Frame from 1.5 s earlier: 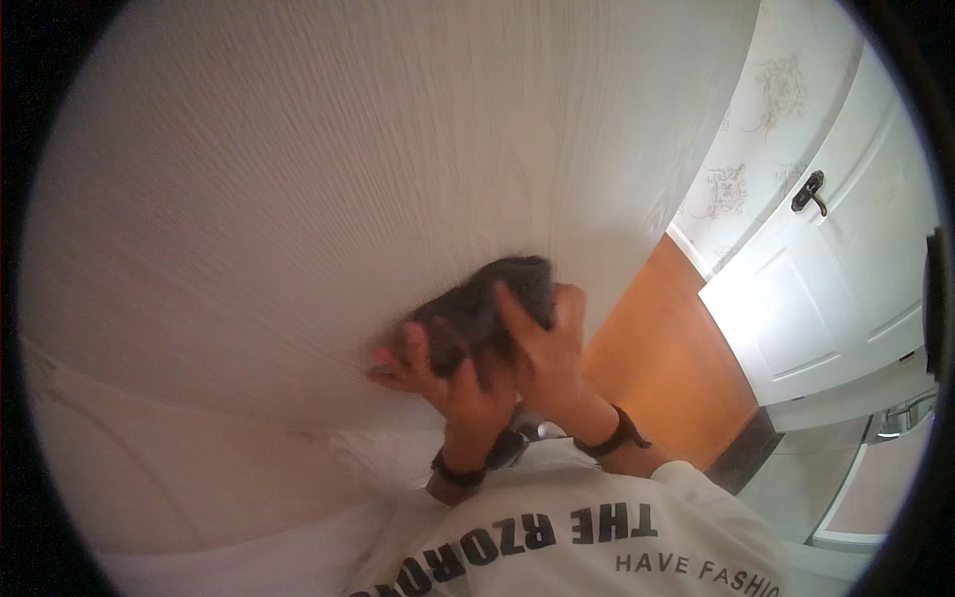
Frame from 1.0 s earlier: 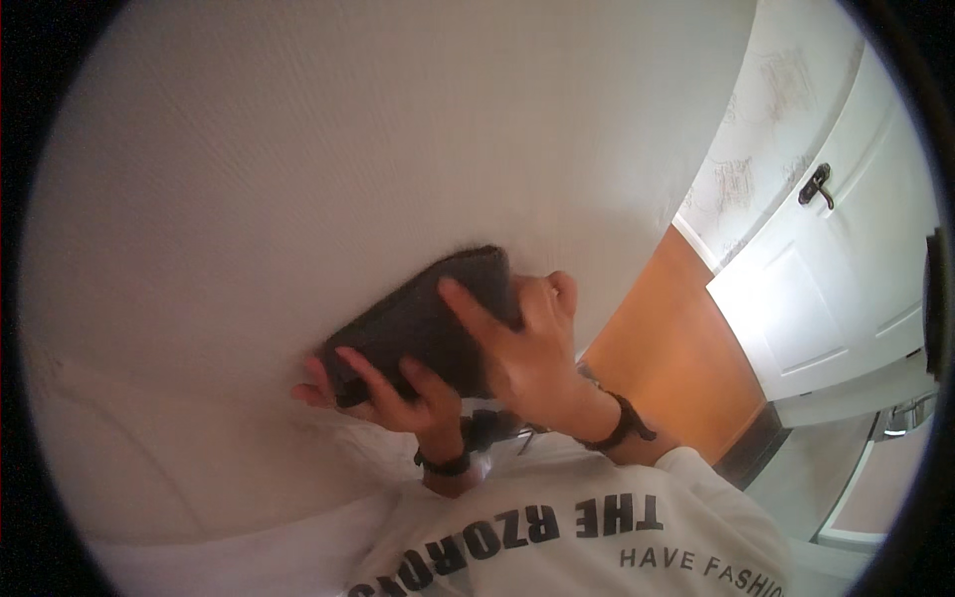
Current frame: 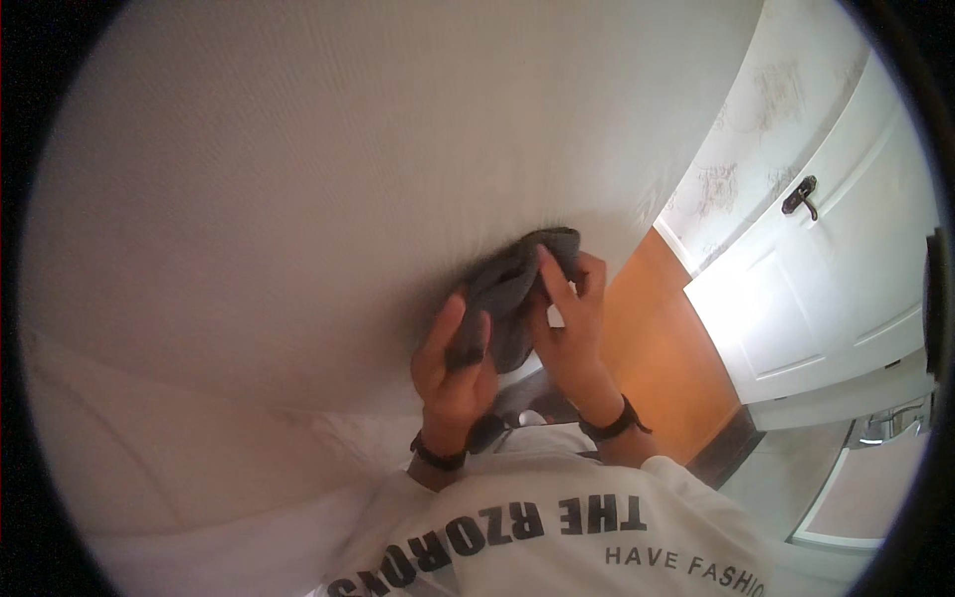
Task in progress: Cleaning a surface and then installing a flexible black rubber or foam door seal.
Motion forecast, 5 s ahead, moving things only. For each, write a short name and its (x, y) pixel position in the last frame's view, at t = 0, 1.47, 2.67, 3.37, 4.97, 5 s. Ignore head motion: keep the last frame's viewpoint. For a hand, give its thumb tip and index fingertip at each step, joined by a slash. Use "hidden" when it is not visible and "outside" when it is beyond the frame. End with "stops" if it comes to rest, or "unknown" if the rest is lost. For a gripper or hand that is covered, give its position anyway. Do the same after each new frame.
dark gray cleaning cloth: (504, 296) (518, 373) (256, 210) (196, 92) hidden hidden
left hand: (474, 334)/(468, 315) (502, 422)/(507, 403) (251, 308)/(118, 253) (283, 187)/(110, 89) unknown
right hand: (539, 298)/(535, 250) (495, 406)/(481, 398) (322, 182)/(208, 77) (279, 93)/outside unknown

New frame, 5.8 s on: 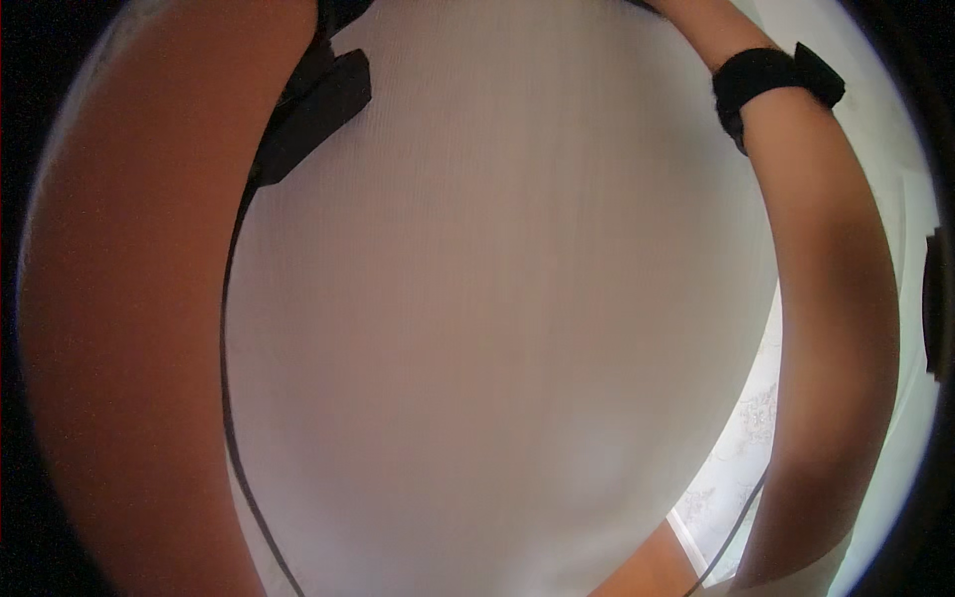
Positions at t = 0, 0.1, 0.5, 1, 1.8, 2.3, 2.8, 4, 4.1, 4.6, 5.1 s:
dark gray cleaning cloth: outside outside outside outside outside outside outside (529, 29) (518, 40) (466, 80) (474, 106)
left hand: outside outside outside outside outside outside outside (536, 48)/outside (530, 59)/outside (474, 72)/outside (469, 146)/(479, 34)
right hand: outside outside outside outside outside outside outside (559, 38)/outside (548, 49)/outside unknown

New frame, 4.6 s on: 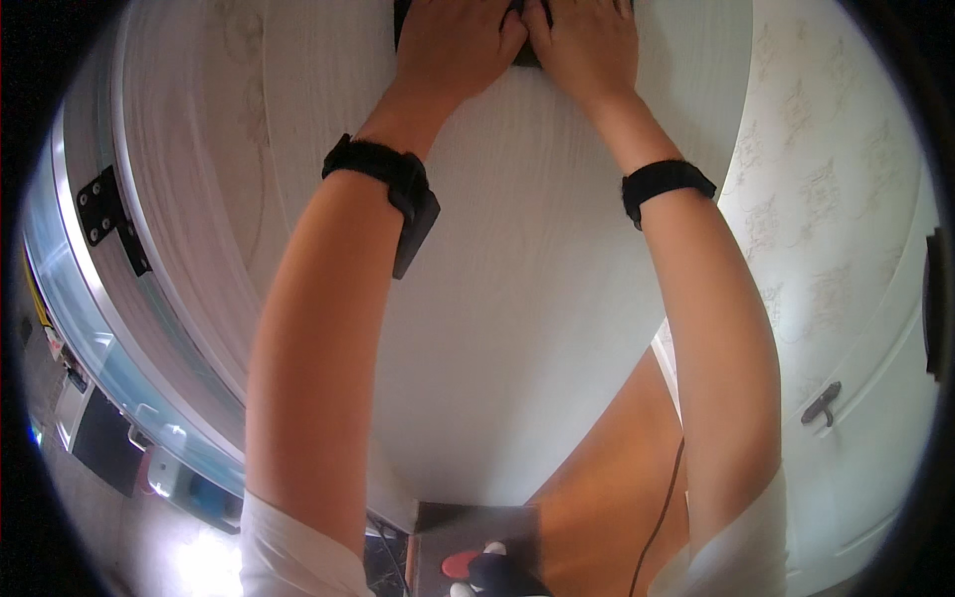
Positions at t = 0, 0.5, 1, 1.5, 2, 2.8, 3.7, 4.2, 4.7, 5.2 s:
dark gray cleaning cloth: (518, 15) (523, 30) (517, 53) (527, 63) (543, 40) (526, 118) (492, 238) (522, 364) (656, 225) (574, 105)
left hand: (522, 11)/outside (522, 50)/outside (510, 74)/(516, 19) (521, 87)/(527, 30) (541, 67)/outside (525, 149)/(525, 88) (500, 273)/(480, 229) (523, 380)/(516, 346) (618, 337)/(634, 283) (575, 103)/(591, 52)

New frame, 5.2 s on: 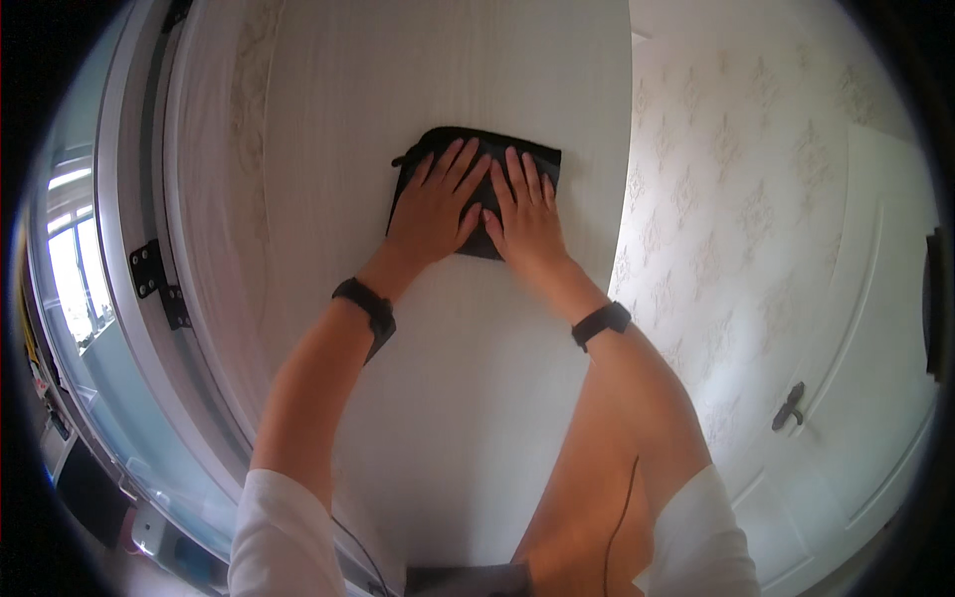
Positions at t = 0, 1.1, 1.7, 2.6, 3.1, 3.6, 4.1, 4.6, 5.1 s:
dark gray cleaning cloth: (479, 191) outside outside outside (473, 47) (463, 54) (464, 57) (453, 94) (450, 129)
right hand: (490, 196)/(502, 152) outside outside outside (490, 50)/(491, 9) (476, 55)/(479, 18) (476, 59)/(488, 19) (471, 100)/(478, 58) (467, 130)/(465, 90)

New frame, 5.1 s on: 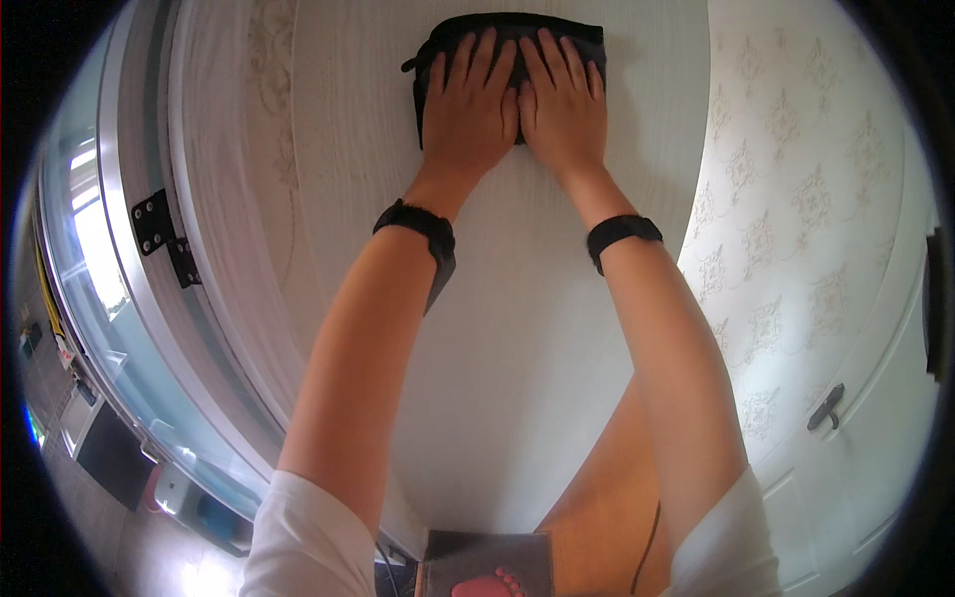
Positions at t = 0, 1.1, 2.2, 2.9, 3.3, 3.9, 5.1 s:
dark gray cleaning cloth: (510, 81) (502, 153) (505, 194) (502, 224) (504, 225) (506, 145) outside
right hand: (528, 81)/(524, 42) (518, 162)/(516, 118) (518, 209)/(518, 166) (517, 241)/(515, 197) (515, 245)/(516, 197) (518, 163)/(520, 110) outside

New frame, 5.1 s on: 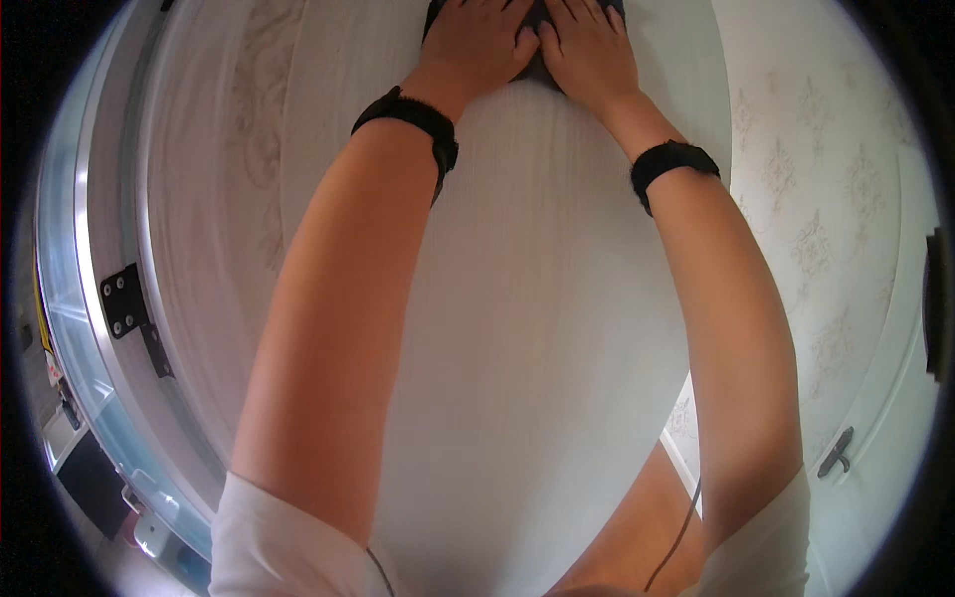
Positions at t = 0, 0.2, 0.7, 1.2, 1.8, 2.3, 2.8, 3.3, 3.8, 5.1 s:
dark gray cleaning cloth: (530, 27) (530, 25) (528, 30) (525, 48) (522, 94) (523, 134) (518, 177) (512, 236) (508, 268) (496, 381)
left hand: (532, 27)/outside (531, 24)/outside (529, 28)/outside (527, 53)/(524, 5) (522, 106)/(526, 56) (520, 149)/(527, 95) (516, 195)/(516, 141) (514, 257)/(515, 202) (509, 290)/(508, 235) (505, 417)/(496, 376)

